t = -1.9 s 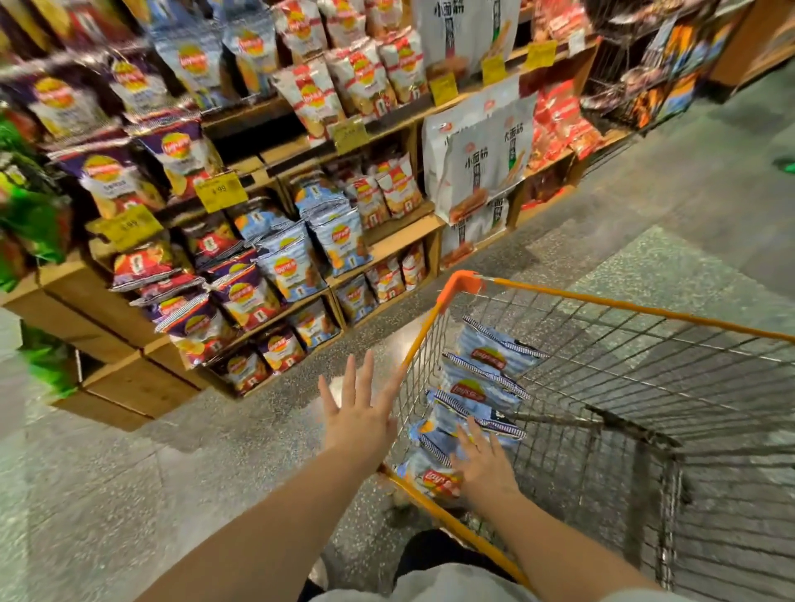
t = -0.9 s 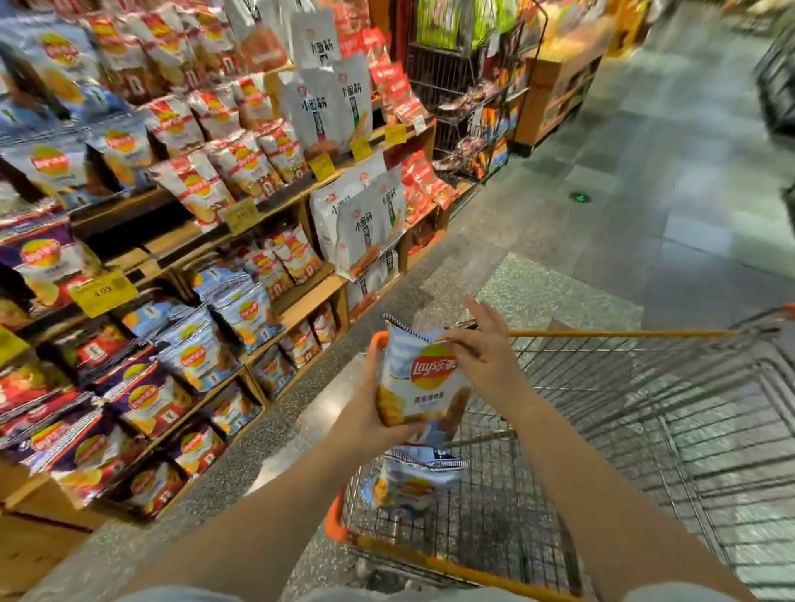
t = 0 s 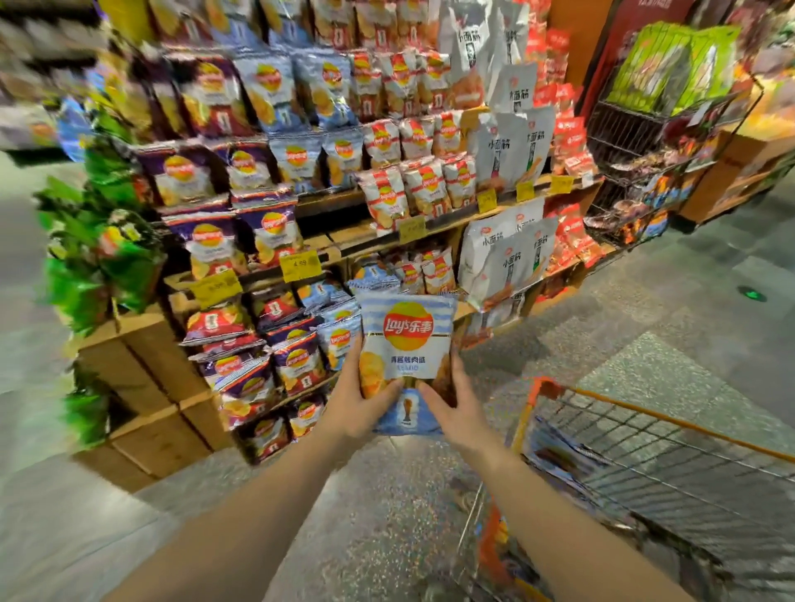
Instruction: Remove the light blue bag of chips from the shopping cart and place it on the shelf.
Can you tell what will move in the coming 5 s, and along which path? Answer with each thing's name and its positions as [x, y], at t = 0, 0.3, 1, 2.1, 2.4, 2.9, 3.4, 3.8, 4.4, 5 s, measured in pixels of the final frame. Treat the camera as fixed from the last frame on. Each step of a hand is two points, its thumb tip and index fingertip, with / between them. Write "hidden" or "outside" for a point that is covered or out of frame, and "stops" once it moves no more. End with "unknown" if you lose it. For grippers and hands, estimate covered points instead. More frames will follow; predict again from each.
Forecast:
light blue chip bag: [407, 357] [327, 356] [340, 249] [345, 192] [342, 192] [344, 190] [343, 193] [331, 203] [337, 214] [342, 211]
left hand: [401, 379]/[360, 333] [325, 379]/[273, 335] [335, 253]/[302, 231] [345, 185]/[319, 182] [342, 187]/[319, 183] [353, 183]/[330, 186] [349, 195]/[333, 184] [341, 207]/[316, 197] [347, 219]/[322, 220] [352, 205]/[320, 216]
right hand: [417, 387]/[442, 345] [329, 378]/[365, 340] [345, 257]/[367, 248] [348, 193]/[364, 188] [348, 191]/[363, 187] [355, 190]/[360, 185] [353, 191]/[354, 188] [349, 203]/[346, 195] [349, 209]/[352, 201] [349, 217]/[361, 208]

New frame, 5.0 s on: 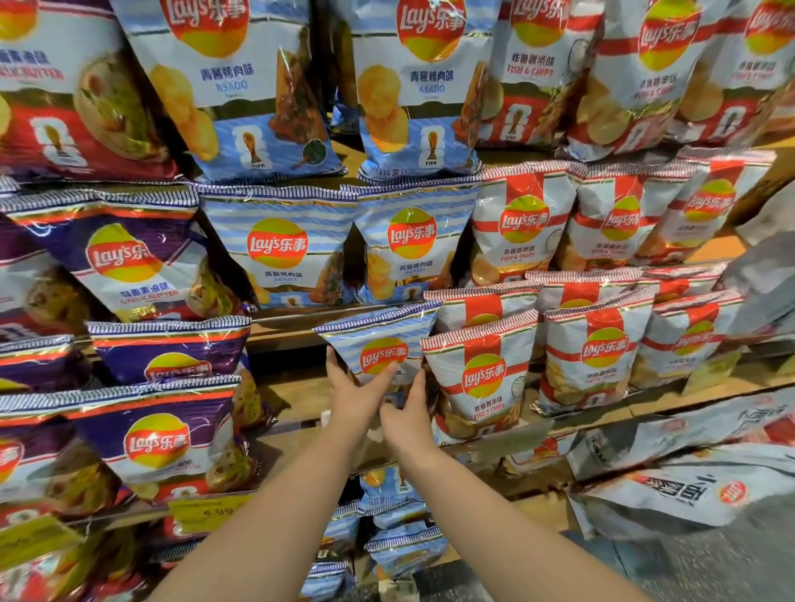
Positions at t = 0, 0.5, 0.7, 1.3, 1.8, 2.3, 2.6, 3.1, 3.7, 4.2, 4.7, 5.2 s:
light blue chip bag: [381, 353] [394, 349] [397, 347] [400, 351] [401, 341] stops
left hand: [400, 364]/[333, 348] [427, 348]/[378, 351] [431, 349]/[382, 355] [408, 386]/[336, 359] [386, 481]/[331, 406] outside outside unknown
right hand: [381, 398]/[423, 362] [416, 391]/[443, 349] [432, 388]/[451, 353] [408, 402]/[446, 360] [385, 486]/[441, 465] outside outside unknown

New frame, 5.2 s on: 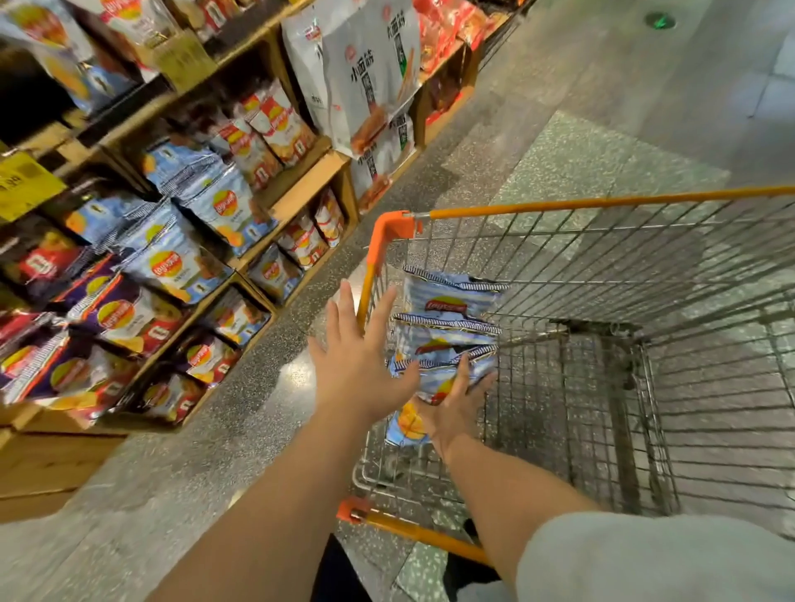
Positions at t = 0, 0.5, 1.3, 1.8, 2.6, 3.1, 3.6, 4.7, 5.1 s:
light blue chip bag: [431, 392] [440, 393] [441, 231] [87, 112] outside outside [40, 31] [70, 53] [73, 62]
left hand: [417, 358]/[391, 282] [420, 355]/[392, 288] [447, 325]/[386, 212] [129, 195]/[83, 123] outside outside [52, 40]/[33, 50] [47, 36]/[4, 37] [43, 46]/[32, 55]
right hand: [412, 394]/[464, 354] [427, 388]/[480, 346] [424, 209]/[524, 148] [31, 77]/[181, 24] outside outside [51, 32]/[70, 17] [71, 93]/[106, 49] [70, 90]/[105, 46]

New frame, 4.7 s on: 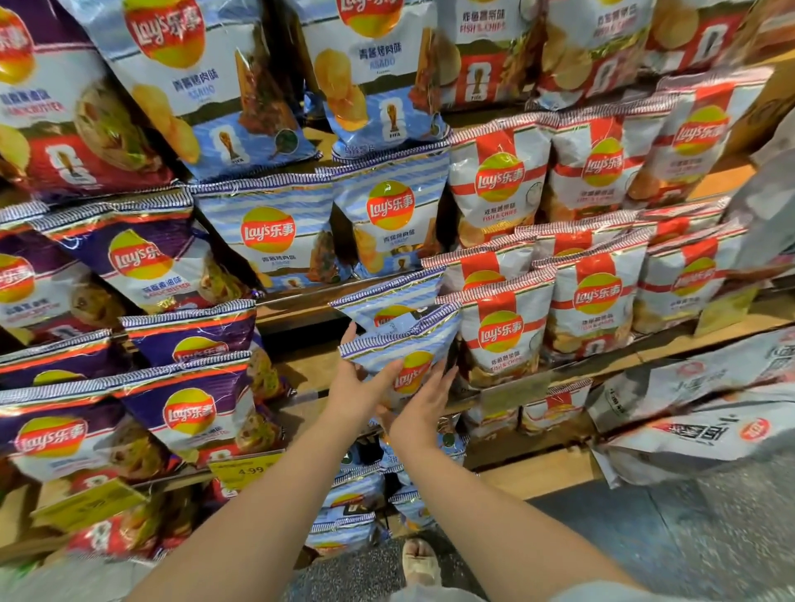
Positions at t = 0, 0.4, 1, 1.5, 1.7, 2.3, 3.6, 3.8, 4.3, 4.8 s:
light blue chip bag: [406, 364] [401, 367] [399, 382] stops
left hand: [397, 365]/[356, 325] [385, 361]/[368, 343] [392, 395]/[318, 353] [372, 503]/[311, 413] [373, 580]/[320, 467] outside outside outside outside outside
right hand: [375, 399]/[445, 356] [376, 392]/[445, 353] [385, 419]/[465, 377] [369, 514]/[475, 502] [367, 594]/outside outside outside outside outside outside

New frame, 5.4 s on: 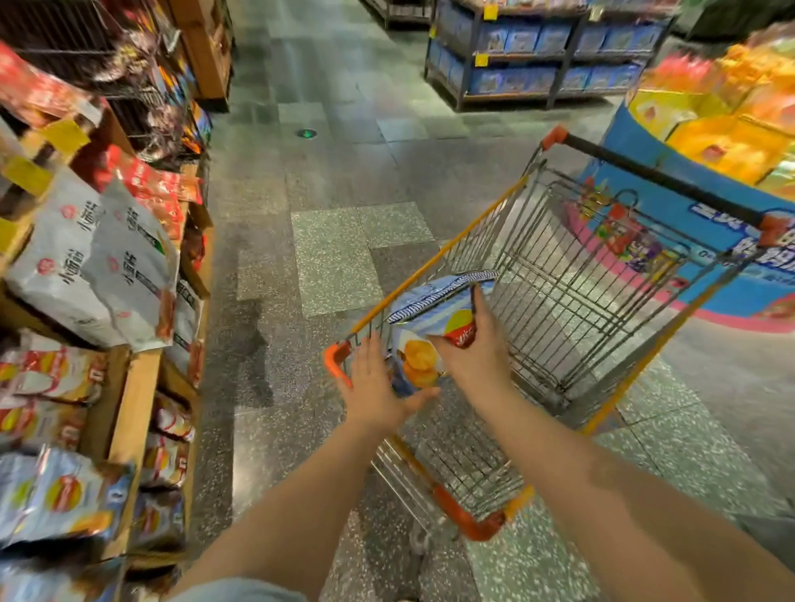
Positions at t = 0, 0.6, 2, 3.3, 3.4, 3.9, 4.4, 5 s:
light blue chip bag: [435, 333] [173, 260] outside outside outside outside outside outside
left hand: [436, 385]/[371, 327] [230, 318]/[145, 251] outside outside outside outside outside outside
right hand: [428, 329]/[475, 281] [141, 259]/[216, 192] outside outside outside outside outside outside

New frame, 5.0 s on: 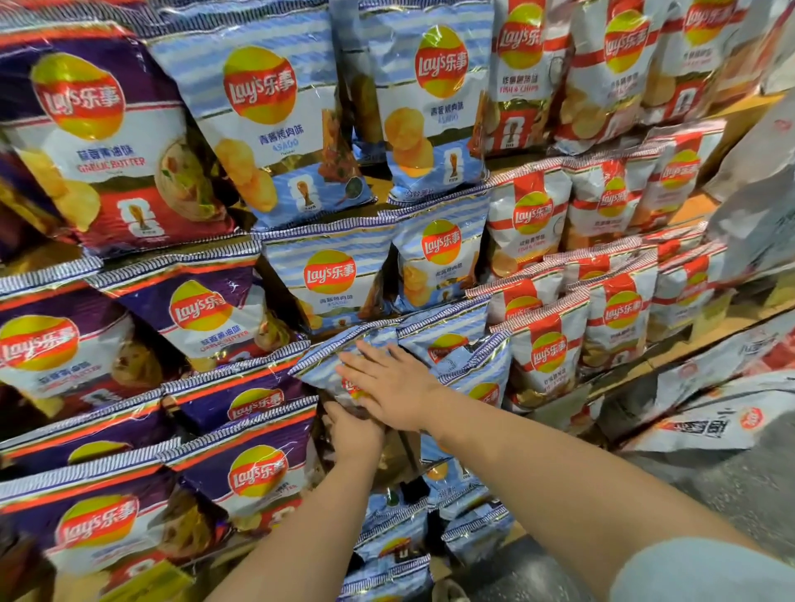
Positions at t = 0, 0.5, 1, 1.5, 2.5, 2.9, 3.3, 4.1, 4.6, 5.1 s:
light blue chip bag: [348, 370] [341, 370] [350, 391] [353, 407] hidden hidden hidden hidden hidden hidden
left hand: [372, 407]/[327, 402] [366, 409]/[313, 409] [399, 425]/[340, 415] [530, 487]/[461, 441] unknown
right hand: [356, 389]/[335, 358] [349, 391]/[331, 359] [381, 402]/[377, 362] [536, 489]/[549, 437] unknown

